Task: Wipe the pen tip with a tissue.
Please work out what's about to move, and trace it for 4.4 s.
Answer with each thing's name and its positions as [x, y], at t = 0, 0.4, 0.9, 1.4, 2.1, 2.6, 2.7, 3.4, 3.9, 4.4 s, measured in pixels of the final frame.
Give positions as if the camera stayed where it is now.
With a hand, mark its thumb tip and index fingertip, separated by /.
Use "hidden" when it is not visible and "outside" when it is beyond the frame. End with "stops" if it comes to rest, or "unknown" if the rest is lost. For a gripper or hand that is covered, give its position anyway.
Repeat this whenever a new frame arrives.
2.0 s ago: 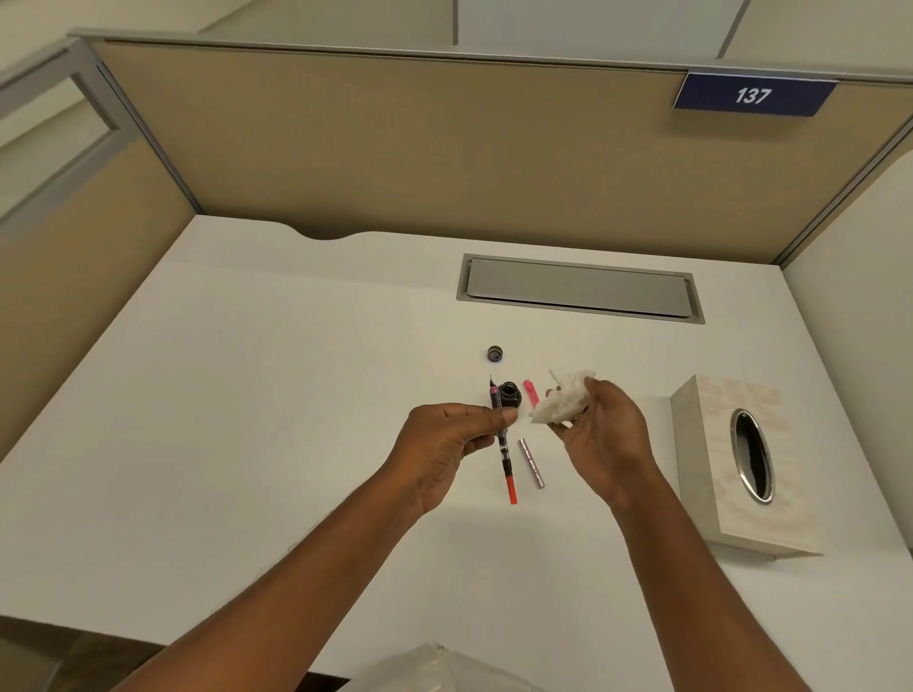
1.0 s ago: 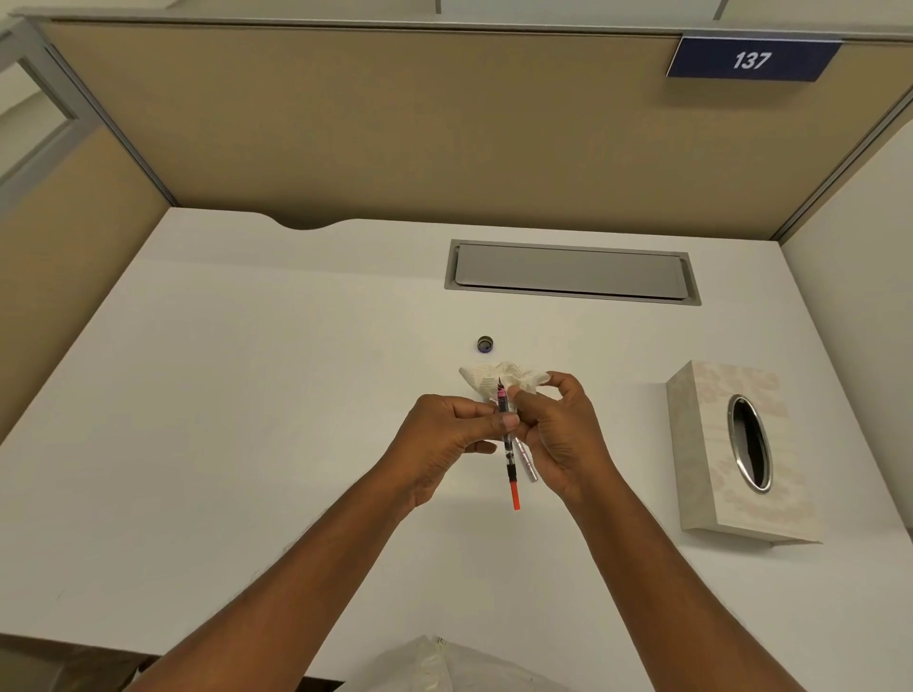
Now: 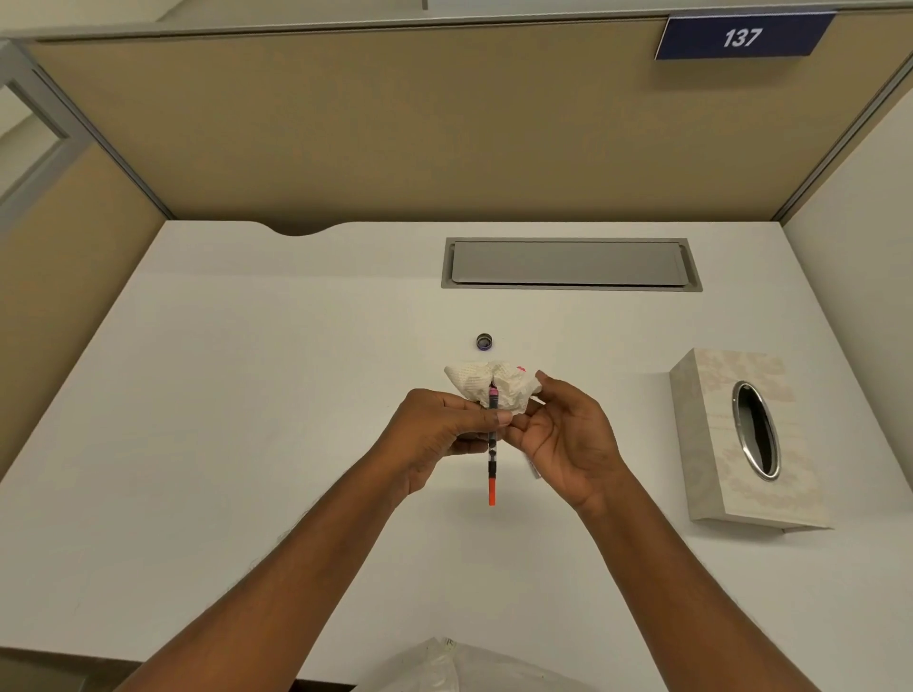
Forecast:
fountain pen nib section with ink converter: [492, 441] [497, 450] [494, 459] [497, 463] [504, 462] [507, 459] [508, 459] [510, 461] [508, 456] [513, 440]
crumpled white tissue: [492, 385] [492, 392] [499, 402] [499, 408] [514, 401] [522, 402] [523, 403] [518, 403] [528, 395] [540, 390]
left hand: [508, 422]/[501, 424] [511, 431]/[509, 435] [514, 437]/[517, 441] [513, 439]/[517, 442] [520, 443]/[516, 450] [526, 445]/[517, 442] [529, 449]/[518, 445] [535, 450]/[512, 450] [530, 444]/[514, 447] [530, 431]/[525, 424]
right hand: [524, 376]/[507, 369] [511, 398]/[502, 392] [508, 409]/[487, 390] [508, 418]/[490, 404] [523, 413]/[510, 391] [529, 414]/[514, 396] [529, 416]/[513, 395] [522, 414]/[511, 395] [533, 402]/[528, 389] [544, 399]/[535, 384]

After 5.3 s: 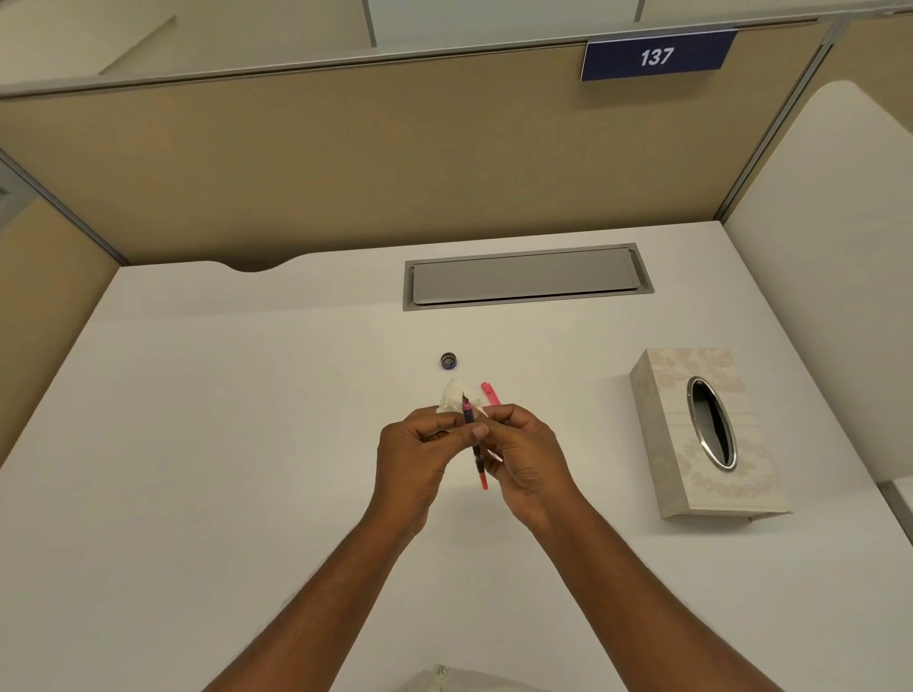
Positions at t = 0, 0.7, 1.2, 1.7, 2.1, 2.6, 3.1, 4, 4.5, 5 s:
fountain pen nib section with ink converter: [475, 441] [475, 439] [454, 433] [437, 426] [443, 419] [415, 397] [426, 406] [408, 400] [409, 405] [420, 406]
crumpled white tissue: [459, 401] [472, 415] [450, 419] [422, 404] [431, 403] [409, 389] [423, 398] [423, 399] [422, 403] [434, 408]
silvery pink pen barrel: [500, 468] [500, 468] [500, 468] [505, 458] [508, 433] [473, 475] [460, 460] [429, 446] [426, 459] [437, 463]
left hand: [480, 430]/[478, 412] [475, 425]/[478, 413] [449, 417]/[456, 410] [441, 408]/[438, 403] [441, 397]/[439, 393] [401, 375]/[401, 379] [417, 389]/[417, 391] [423, 401]/[427, 401] [423, 406]/[425, 400] [433, 411]/[432, 401]
right hand: [466, 418]/[473, 416] [509, 422]/[503, 417] [503, 481]/[517, 472] [522, 473]/[520, 473] [524, 454]/[534, 449] [494, 487]/[500, 479] [489, 461]/[490, 450] [486, 431]/[463, 455] [487, 444]/[465, 470] [501, 442]/[472, 488]

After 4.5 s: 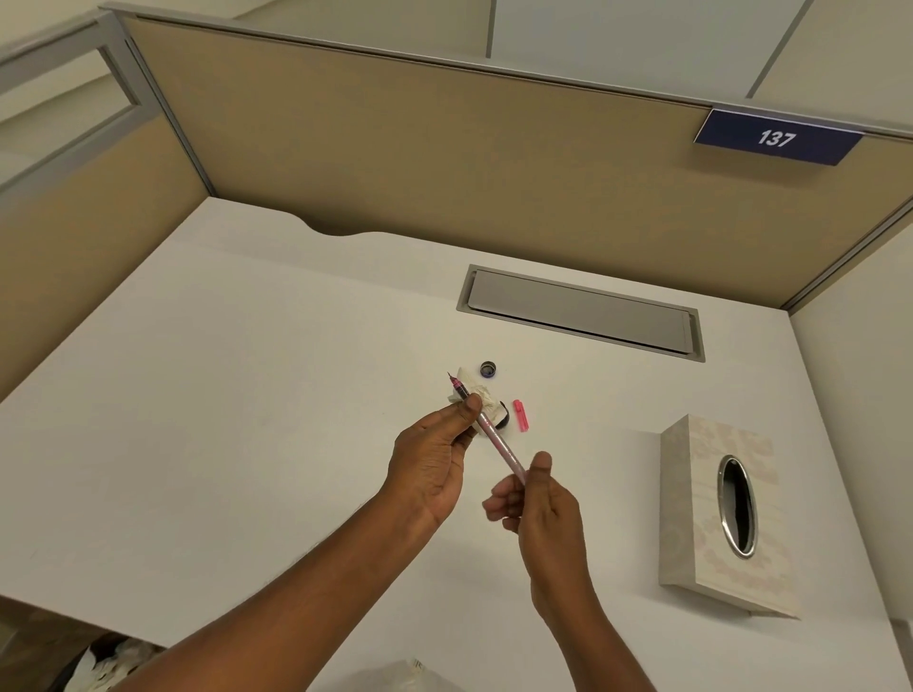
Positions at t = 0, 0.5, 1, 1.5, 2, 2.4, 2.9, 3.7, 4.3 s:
fountain pen nib section with ink converter: [468, 398] [475, 402] [480, 403] [480, 408] [476, 422] [480, 442] [518, 448] [536, 455] [546, 449]
crumpled white tissue: [481, 399] [488, 407] [490, 403] [488, 410] [480, 423] [481, 444] [494, 446] [497, 434] [506, 435]
silvery pink pen barrel: [504, 449] [509, 456] [513, 456] [500, 455] [502, 473] [497, 485] [531, 478] [583, 485] [591, 482]
left hand: [479, 403]/[486, 397] [486, 410]/[488, 401] [492, 412]/[496, 400] [491, 416]/[494, 406] [487, 429]/[488, 420] [494, 453]/[493, 445] [506, 458]/[508, 449] [494, 451]/[503, 448] [493, 450]/[505, 447]
right hand: [529, 456]/[499, 475] [541, 458]/[501, 494] [541, 464]/[510, 494] [526, 473]/[509, 493] [499, 486]/[512, 486] [498, 502]/[503, 502] [520, 473]/[522, 476] [552, 481]/[559, 474] [556, 475]/[565, 469]

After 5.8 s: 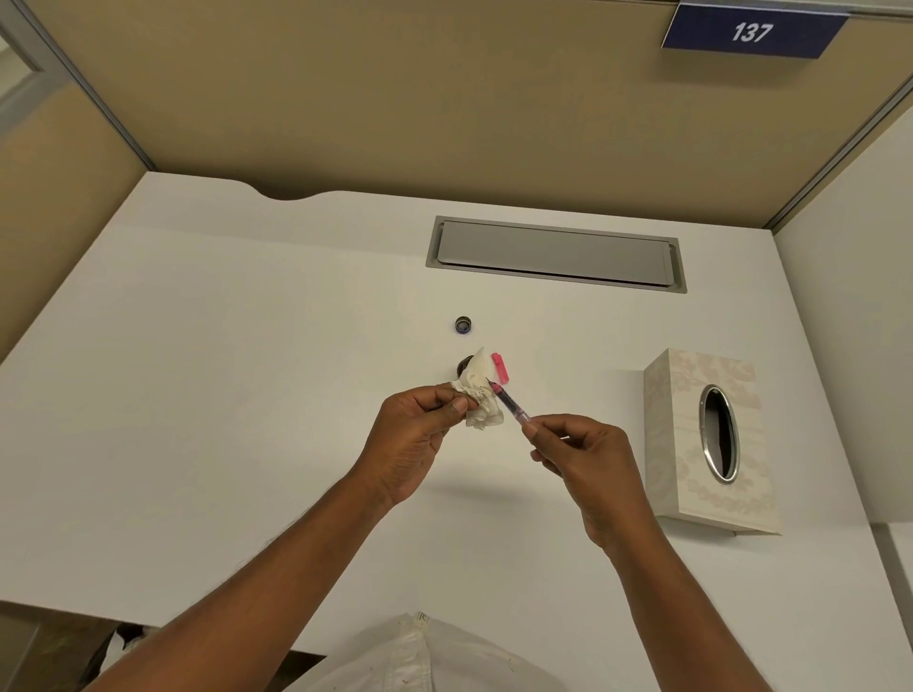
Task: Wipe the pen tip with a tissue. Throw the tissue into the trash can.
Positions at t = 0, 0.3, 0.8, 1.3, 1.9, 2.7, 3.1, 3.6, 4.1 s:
fountain pen nib section with ink converter: [509, 402] [523, 400] [519, 401] [513, 419] [510, 423] [509, 425] [509, 425] [509, 425] hidden
crumpled white tissue: [478, 390] [477, 388] [450, 392] [409, 404] [380, 410] [381, 409] [352, 438] [121, 592] outside
silvery pink pen barrel: [531, 425] [547, 421] [527, 426] [522, 442] [522, 442] [524, 450] [524, 450] [524, 450] hidden
left hand: [465, 406]/[478, 404] [461, 404]/[475, 403] [436, 407]/[444, 399] [402, 421]/[409, 413] [377, 425]/[382, 417] [382, 428]/[383, 417] [357, 454]/[355, 448] [138, 598]/[125, 597] outside
right hand: [523, 425]/[523, 427] [543, 422]/[545, 419] [526, 427]/[524, 427] [524, 444]/[520, 448] [518, 450]/[522, 451] [515, 435]/[530, 424] [378, 435]/[369, 437] [133, 579]/[132, 578] outside

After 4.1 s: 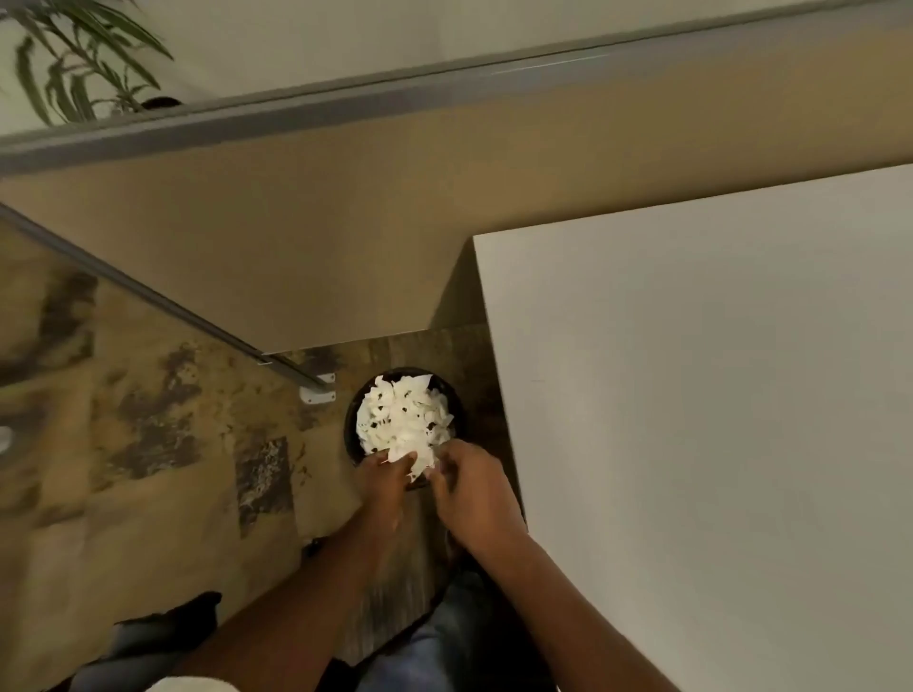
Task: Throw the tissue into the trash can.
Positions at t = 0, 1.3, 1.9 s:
left hand: [416, 457]/[404, 458] [393, 435]/[384, 420] [400, 447]/[403, 437]
right hand: [428, 466]/[431, 455] [409, 443]/[413, 451] [421, 464]/[418, 460]

